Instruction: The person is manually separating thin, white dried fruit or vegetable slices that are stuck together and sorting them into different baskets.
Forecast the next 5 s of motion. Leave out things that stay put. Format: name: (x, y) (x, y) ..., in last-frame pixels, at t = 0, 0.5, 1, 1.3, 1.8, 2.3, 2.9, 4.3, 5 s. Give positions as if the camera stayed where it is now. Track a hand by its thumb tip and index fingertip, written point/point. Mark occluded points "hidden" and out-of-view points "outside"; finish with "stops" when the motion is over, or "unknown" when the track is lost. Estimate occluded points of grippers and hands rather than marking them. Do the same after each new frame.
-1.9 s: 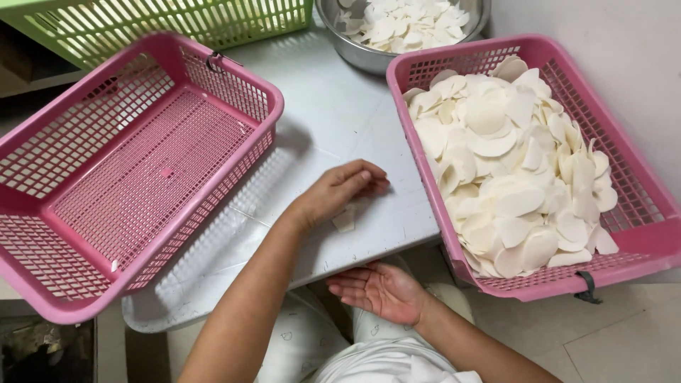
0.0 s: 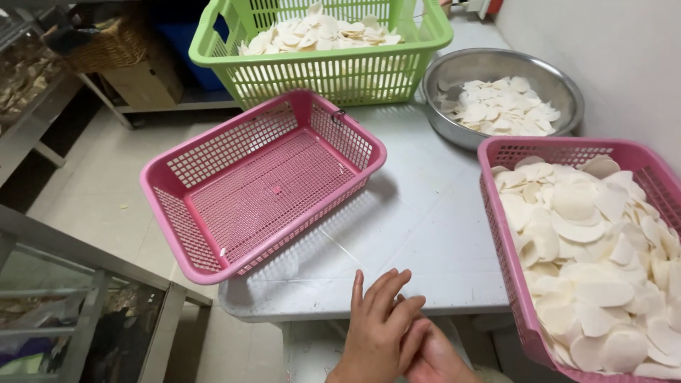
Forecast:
empty pink plastic basket: (266, 183) (267, 183) (279, 167) (311, 174) (318, 158) (318, 158) (318, 158) (304, 163) (337, 215)
large green basket of white slices: (319, 48) (319, 48) (319, 48) (319, 48) (319, 48) outside (337, 1) outside (308, 19)
handful of small white slice scraps: hidden hidden (422, 243) (443, 220) (506, 107) (478, 58) hidden hidden hidden
left hand: (423, 317)/(421, 302) (223, 269)/(226, 289) (190, 173)/(175, 149) (222, 150)/(218, 138) (317, 48)/(315, 41) (326, 44)/(316, 63) (324, 52)/(318, 70) (306, 52)/(315, 53) (269, 94)/(285, 89)

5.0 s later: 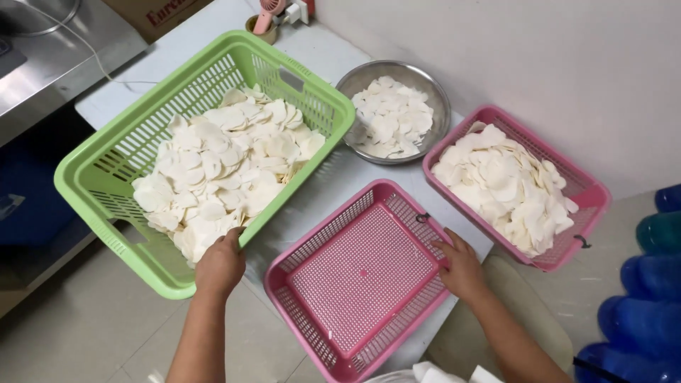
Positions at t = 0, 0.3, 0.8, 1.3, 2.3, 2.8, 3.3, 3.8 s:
empty pink plastic basket: (363, 277) (367, 271) (368, 269) (362, 260) (359, 258) (362, 254) (366, 252) (358, 240)
left hand: (240, 251)/(242, 232) (239, 253)/(244, 233) (248, 262)/(248, 236) (239, 267)/(250, 233) (236, 211)/(246, 205) (299, 182)/(291, 166) (305, 172)/(293, 166) (297, 174)/(304, 169)
right hand: (443, 271)/(433, 244) (442, 253)/(428, 228) (363, 298)/(363, 284) (314, 345)/(315, 323) (308, 342)/(313, 320) (307, 338)/(313, 317) (311, 340)/(314, 318) (310, 266)/(315, 256)

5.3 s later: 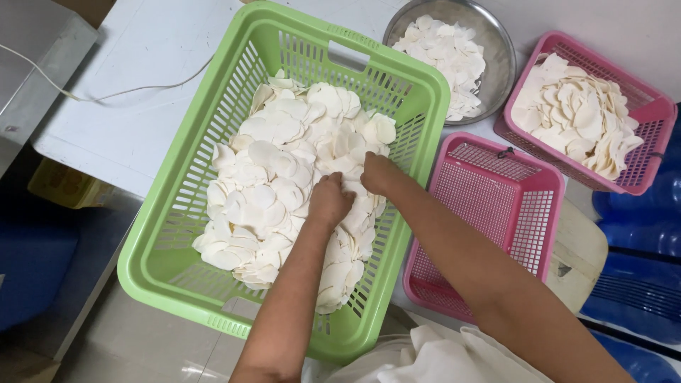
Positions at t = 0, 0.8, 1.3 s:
right hand: (365, 175)/(370, 161) (356, 170)/(356, 157) (355, 173)/(355, 157)

